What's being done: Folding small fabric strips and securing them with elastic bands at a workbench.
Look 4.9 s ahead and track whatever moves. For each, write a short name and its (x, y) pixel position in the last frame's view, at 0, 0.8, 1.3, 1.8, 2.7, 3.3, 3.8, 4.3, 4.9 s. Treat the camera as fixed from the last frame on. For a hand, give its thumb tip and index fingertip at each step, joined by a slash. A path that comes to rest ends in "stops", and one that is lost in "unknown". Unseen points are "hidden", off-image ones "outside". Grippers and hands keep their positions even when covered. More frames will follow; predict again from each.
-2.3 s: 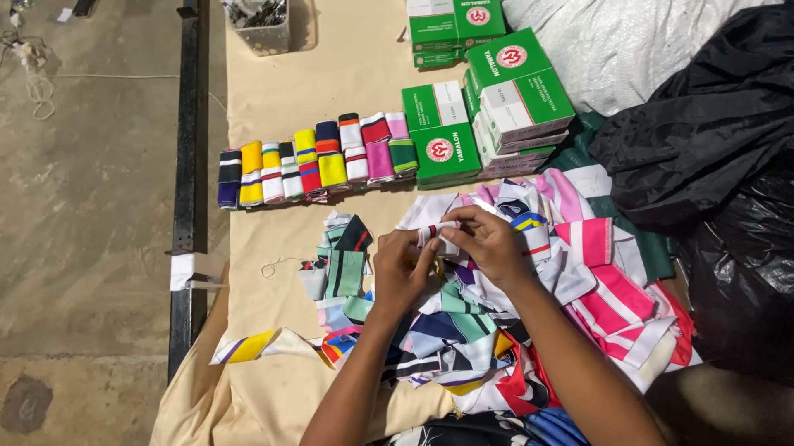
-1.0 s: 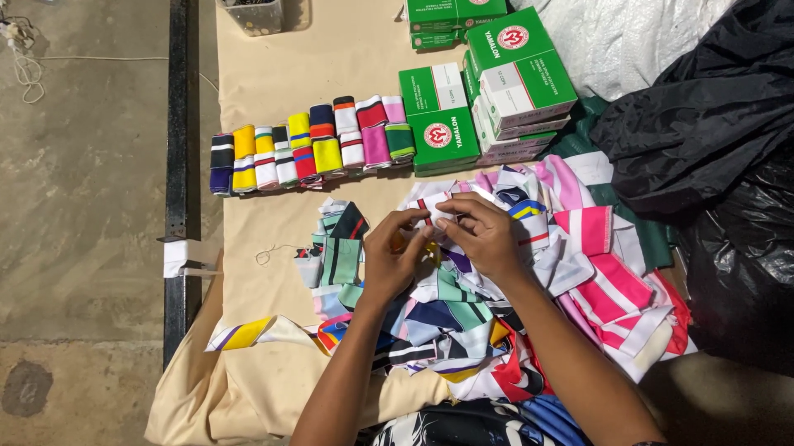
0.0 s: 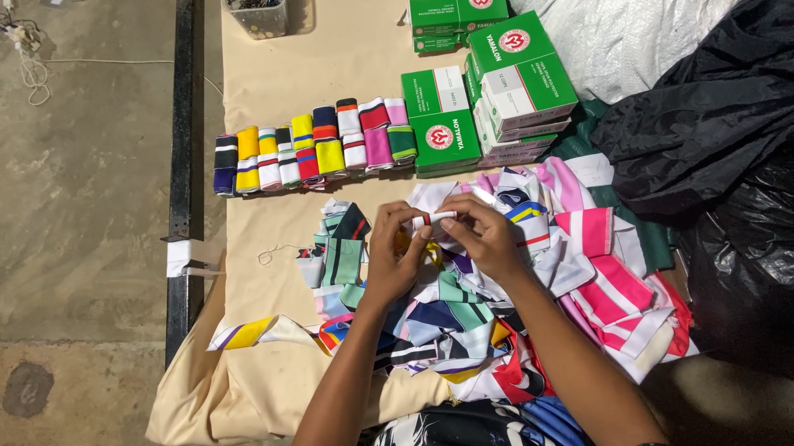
left hand: (427, 226)/(425, 213) (436, 226)/(420, 195) (426, 226)/(422, 207) (424, 225)/(419, 206) (425, 230)/(422, 214) (425, 228)/(422, 216) (421, 225)/(418, 223) (425, 225)/(421, 207) (417, 222)/(414, 211)
right hand: (442, 219)/(436, 212) (450, 210)/(458, 183) (436, 219)/(437, 206) (438, 215)/(430, 203) (427, 225)/(425, 207) (439, 222)/(433, 213) (437, 223)/(436, 193) (439, 218)/(438, 201) (436, 221)/(432, 210)

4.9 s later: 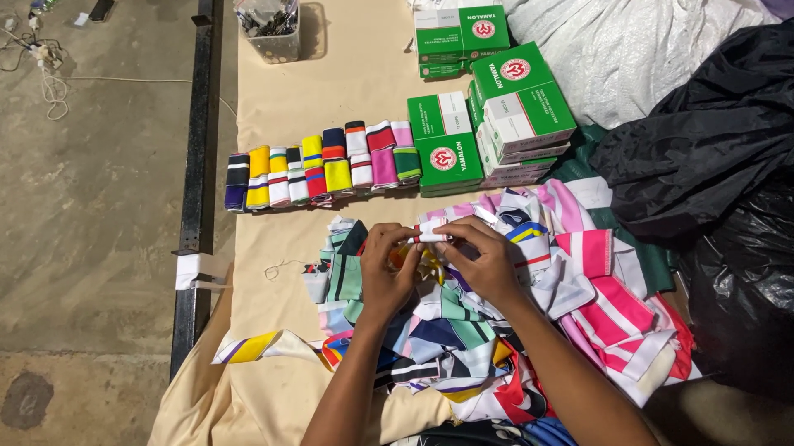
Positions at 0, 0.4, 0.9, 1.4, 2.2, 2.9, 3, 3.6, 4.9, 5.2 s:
left hand: (421, 243)/(417, 232) (427, 245)/(430, 237) (426, 237)/(433, 223) (427, 255)/(422, 228) (427, 250)/(424, 240) stops

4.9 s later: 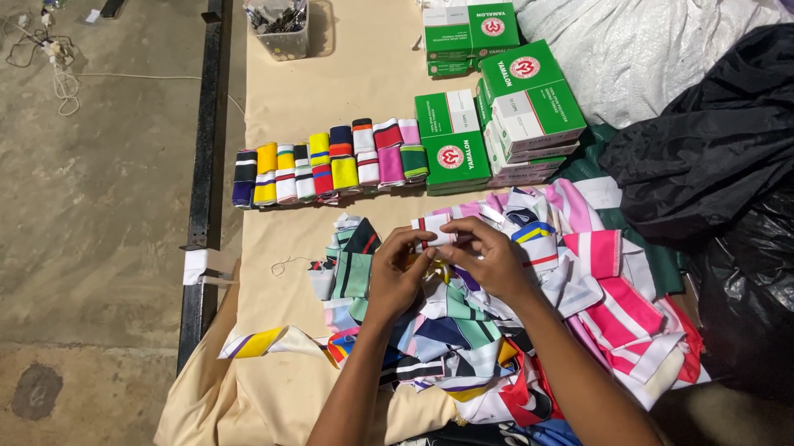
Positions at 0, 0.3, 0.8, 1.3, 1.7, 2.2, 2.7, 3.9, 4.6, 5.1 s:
white fabric strip with dark red stripe: (434, 233) (434, 235) (440, 241) (433, 239) (432, 241) (436, 240) (439, 239) (430, 247) (328, 191) (292, 146)
left hand: (436, 252)/(433, 235) (432, 250)/(432, 232) (430, 247)/(432, 234) (426, 246)/(424, 234) (431, 247)/(431, 240) (434, 247)/(436, 242) (436, 250)/(436, 240) (434, 255)/(422, 229) (339, 197)/(329, 183) (287, 147)/(272, 137)
right hand: (439, 249)/(442, 226) (437, 252)/(434, 235) (446, 246)/(443, 232) (445, 245)/(442, 227) (442, 242)/(439, 225) (448, 239)/(446, 231) (453, 237)/(450, 226) (442, 251)/(447, 245) (445, 253)/(438, 230) (443, 254)/(435, 233)

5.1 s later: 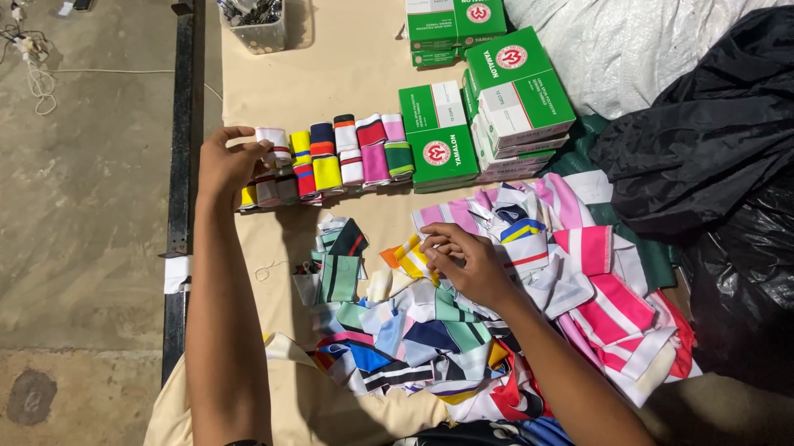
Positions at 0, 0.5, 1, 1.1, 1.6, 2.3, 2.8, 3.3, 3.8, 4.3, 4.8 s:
yellow and white fabric strip: (413, 259) (413, 259) (413, 259) (413, 259) (425, 266) (411, 245) (460, 228) (481, 216) (478, 226) (442, 263) (427, 266)
left hand: (267, 143)/(251, 133) (277, 153)/(269, 136) (285, 157)/(281, 137) (300, 152)/(298, 135) (420, 242)/(420, 237) (423, 223)/(414, 234) (435, 248)/(431, 245) (458, 272)/(448, 284) (482, 352)/(513, 262) (443, 240)/(428, 195) (417, 232)/(422, 221)
right hand: (431, 251)/(423, 230) (430, 252)/(422, 232) (426, 249)/(420, 238) (430, 247)/(423, 238) (441, 252)/(435, 234) (424, 256)/(438, 265) (496, 219)/(490, 201) (531, 186)/(528, 164) (519, 189)/(534, 155) (455, 237)/(450, 205) (438, 241)/(437, 215)

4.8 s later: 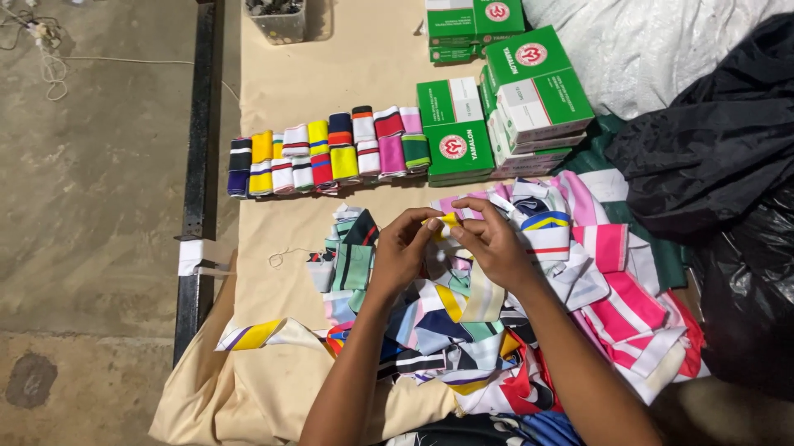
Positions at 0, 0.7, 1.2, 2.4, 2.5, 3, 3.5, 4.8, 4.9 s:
yellow and white fabric strip: (457, 248) (457, 247) (451, 251) (448, 242) (447, 238) (447, 239) (448, 244) (446, 233) (445, 234)
left hand: (436, 223)/(440, 212) (445, 231)/(445, 227) (444, 228)/(443, 235) (439, 232)/(441, 223) (442, 235)/(441, 223) (440, 237)/(442, 223) (427, 238)/(439, 229) (438, 235)/(441, 221) (438, 235)/(442, 220)
right hand: (456, 232)/(455, 207) (457, 225)/(461, 238) (454, 230)/(448, 237) (452, 237)/(450, 223) (455, 234)/(452, 224) (456, 236)/(452, 223) (467, 237)/(455, 235) (456, 238)/(452, 219) (457, 238)/(451, 219)

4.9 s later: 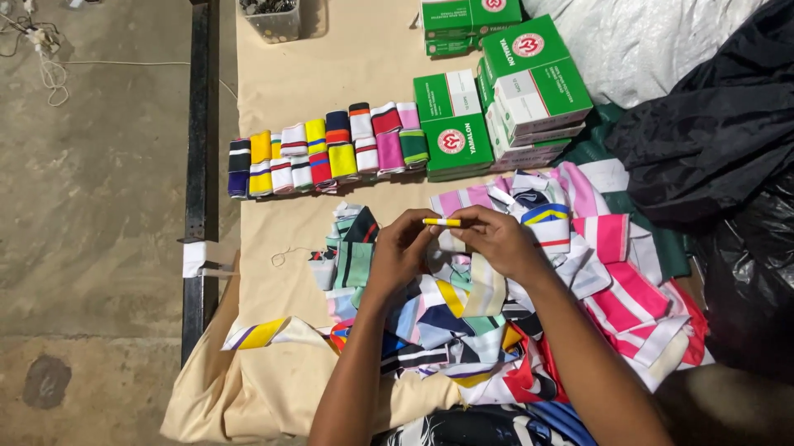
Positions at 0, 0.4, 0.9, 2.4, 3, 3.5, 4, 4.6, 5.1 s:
left hand: (436, 231)/(441, 216) (431, 230)/(440, 220) (446, 233)/(446, 222) (437, 220)/(445, 204) (444, 220)/(437, 184) (437, 223)/(443, 209) (435, 221)/(440, 210) (436, 220)/(441, 213) (440, 224)/(444, 219)
right hand: (457, 233)/(450, 214) (468, 228)/(454, 220) (456, 224)/(455, 200) (471, 219)/(453, 216) (457, 222)/(450, 214) (458, 220)/(451, 211) (460, 219)/(455, 206) (461, 219)/(453, 210) (452, 228)/(450, 208)

